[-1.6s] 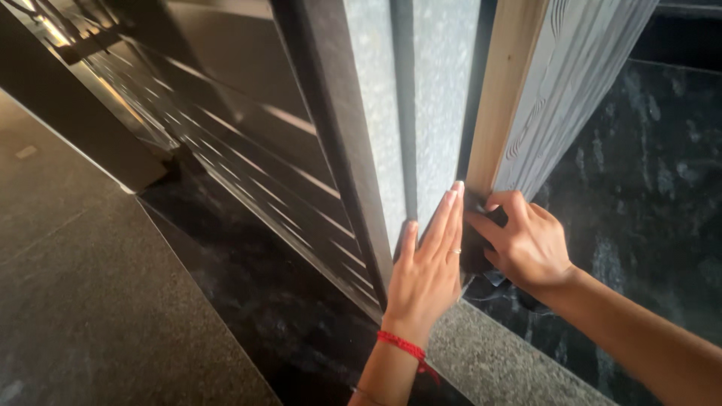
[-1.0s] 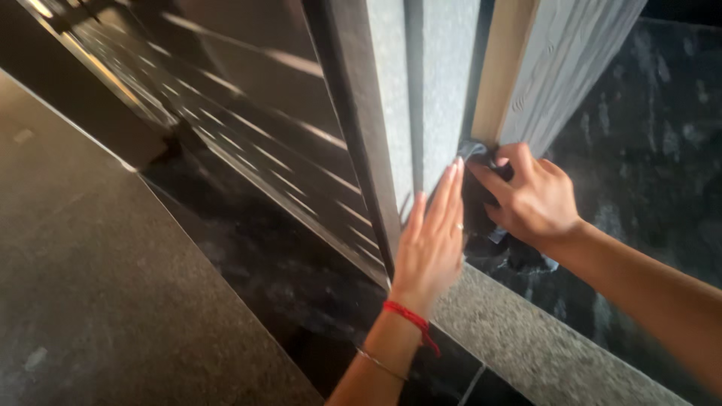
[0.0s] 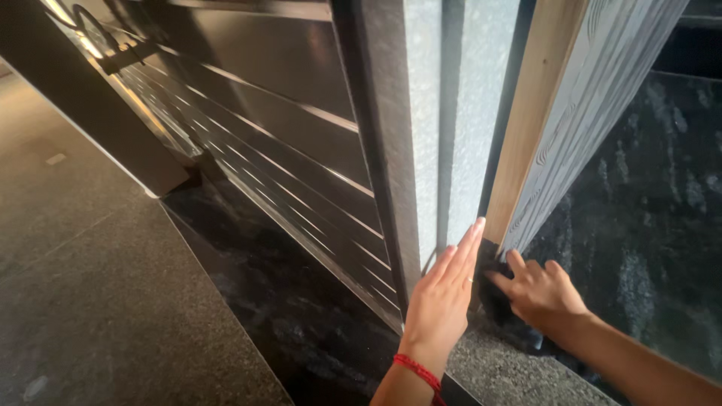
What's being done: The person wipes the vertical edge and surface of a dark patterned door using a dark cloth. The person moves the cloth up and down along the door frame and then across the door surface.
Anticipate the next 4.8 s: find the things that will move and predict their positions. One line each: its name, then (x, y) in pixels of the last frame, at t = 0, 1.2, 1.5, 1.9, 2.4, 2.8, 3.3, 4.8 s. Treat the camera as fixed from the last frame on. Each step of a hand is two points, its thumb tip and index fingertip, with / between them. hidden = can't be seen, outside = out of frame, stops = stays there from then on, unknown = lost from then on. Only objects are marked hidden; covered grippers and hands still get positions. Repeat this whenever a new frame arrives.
dark blue-grey cloth: (505, 307) (506, 316) (501, 306) (500, 316) (497, 324) (492, 330) (511, 325) (522, 342)
left hand: (463, 279)/(469, 233) (462, 280)/(464, 235) (450, 278)/(464, 237) (448, 285)/(473, 238) (451, 284)/(471, 236) (450, 282)/(469, 234) (462, 282)/(477, 236) (481, 310)/(492, 264)
right hand: (518, 301)/(487, 269) (515, 288)/(507, 274) (508, 292)/(499, 265) (504, 310)/(491, 282) (499, 291)/(480, 251) (491, 288)/(482, 270) (504, 299)/(505, 290) (525, 324)/(504, 300)

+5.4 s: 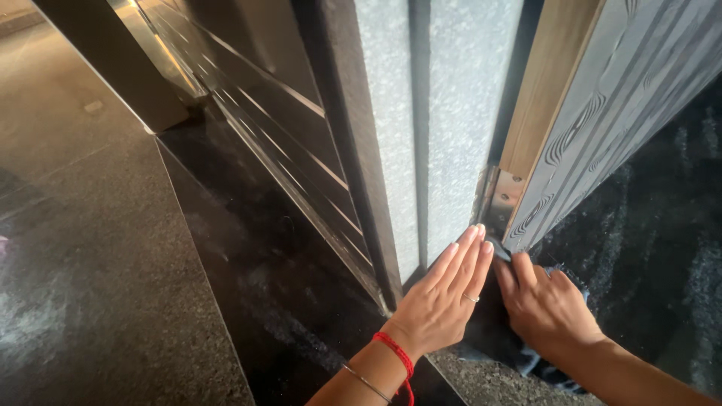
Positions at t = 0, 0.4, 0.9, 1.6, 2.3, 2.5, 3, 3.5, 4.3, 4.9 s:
dark blue-grey cloth: (505, 336) (516, 321) (524, 328) (532, 340) (544, 316) (579, 264) (558, 265) (563, 277) (514, 280) (558, 288)
left hand: (475, 289)/(485, 241) (470, 291)/(487, 246) (484, 308)/(491, 251) (499, 336)/(497, 262) (498, 328)/(498, 303) (481, 308)/(491, 297) (483, 311)/(489, 303) (476, 296)/(501, 285) (464, 307)/(488, 297) (459, 295)/(495, 284)
right hand: (520, 297)/(505, 266) (527, 279)/(517, 258) (525, 289)/(515, 258) (517, 288)/(502, 278) (555, 288)/(541, 236) (505, 280)/(488, 249) (493, 287)/(476, 266) (497, 295)/(484, 275) (486, 259)/(480, 246) (484, 278)/(485, 264)

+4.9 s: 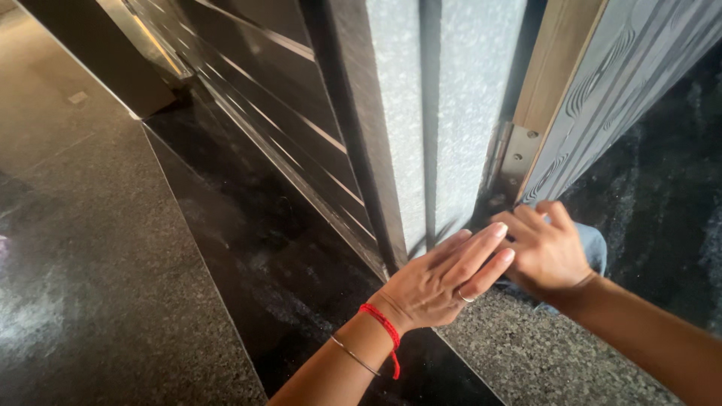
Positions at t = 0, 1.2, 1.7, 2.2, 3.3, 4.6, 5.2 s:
dark blue-grey cloth: (575, 254) (668, 244) (555, 231) outside (583, 72) (546, 192) outside
left hand: (468, 268)/(508, 252) (476, 273)/(513, 241) (507, 172)/(523, 182) outside outside outside outside
right hand: (494, 248)/(494, 234) (657, 197)/(624, 167) (533, 174)/(507, 146) outside outside (534, 86)/(524, 38) outside

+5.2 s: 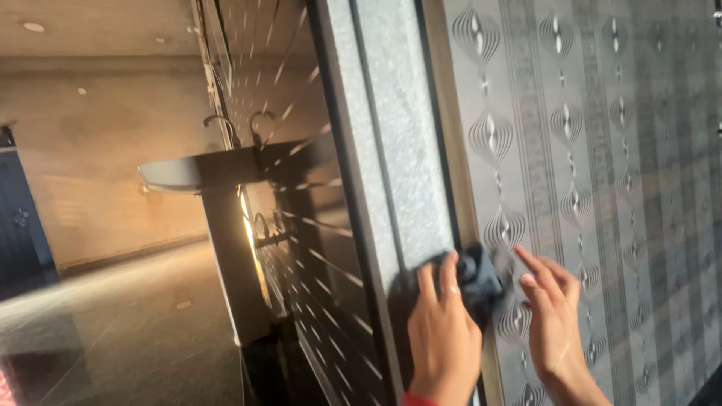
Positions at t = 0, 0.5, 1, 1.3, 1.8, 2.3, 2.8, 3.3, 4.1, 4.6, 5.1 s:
dark blue-grey cloth: (472, 288) (480, 286) (455, 211) (458, 247) (476, 287) (458, 222) (472, 300) (477, 240) (436, 224) (457, 370) (440, 283)
left hand: (455, 308)/(450, 253) (460, 293)/(467, 252) (443, 155)/(440, 139) (453, 214)/(453, 196) (461, 223)/(472, 214) (440, 165)/(451, 148) (467, 238)/(474, 229) (456, 195)/(465, 171) (442, 112)/(447, 103) (458, 307)/(473, 279) (438, 174)/(446, 161)
right hand: (530, 273)/(521, 247) (510, 297)/(498, 262) (518, 309)/(498, 272) (523, 309)/(509, 249) (520, 307)/(498, 237) (520, 301)/(497, 244) (525, 308)/(508, 248) (521, 307)/(505, 254) (519, 314)/(499, 248) (523, 316)/(503, 251) (518, 326)/(502, 265)

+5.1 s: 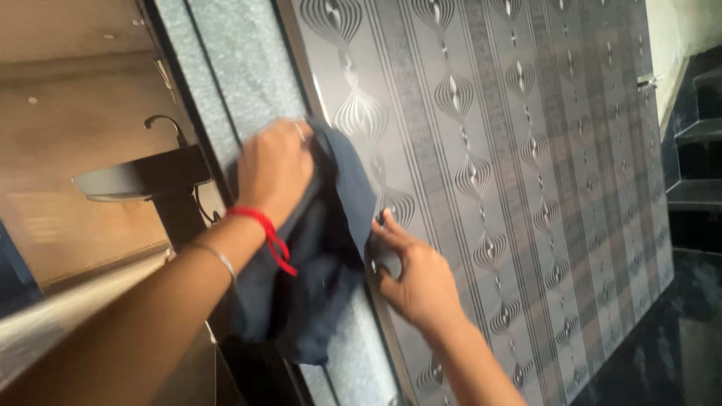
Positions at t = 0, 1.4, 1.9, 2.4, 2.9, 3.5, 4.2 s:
dark blue-grey cloth: (316, 242) (484, 190) (490, 193) (495, 195) (481, 216) (485, 213) (467, 195)
left hand: (302, 145)/(310, 133) (437, 147)/(437, 122) (442, 147)/(436, 111) (458, 185)/(446, 150) (450, 204)/(452, 173) (448, 209)/(443, 173) (448, 207)/(428, 171)
right hand: (381, 272)/(372, 222) (499, 145)/(495, 125) (445, 141)/(453, 123) (499, 169)/(510, 157) (474, 220)/(484, 204) (475, 219)/(485, 190) (466, 216)/(467, 181)

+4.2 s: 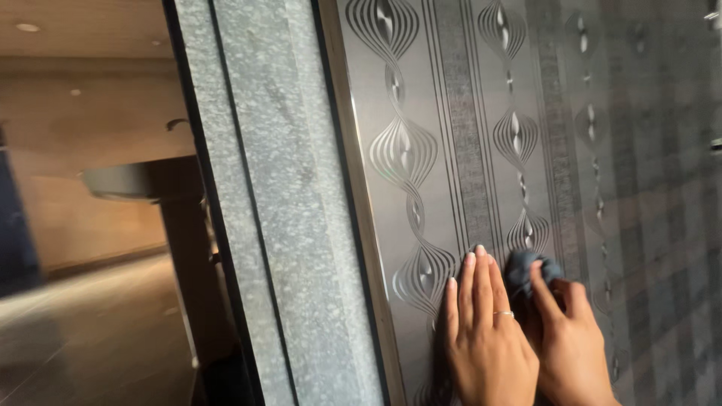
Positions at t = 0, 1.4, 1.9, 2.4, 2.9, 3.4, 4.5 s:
dark blue-grey cloth: (530, 288) (622, 392) (639, 349) (577, 371) (604, 352) (580, 401) (591, 402)
left hand: (513, 313)/(487, 260) (522, 378)/(518, 322) (528, 400)/(540, 344) (498, 353)/(492, 299) (497, 363)/(499, 309) (487, 379)/(489, 316) (503, 401)/(494, 338)
right hand: (527, 315)/(532, 269) (598, 369)/(570, 342) (639, 293)/(637, 269) (554, 328)/(539, 301) (616, 286)/(617, 255) (570, 396)/(541, 363) (578, 376)/(538, 348)

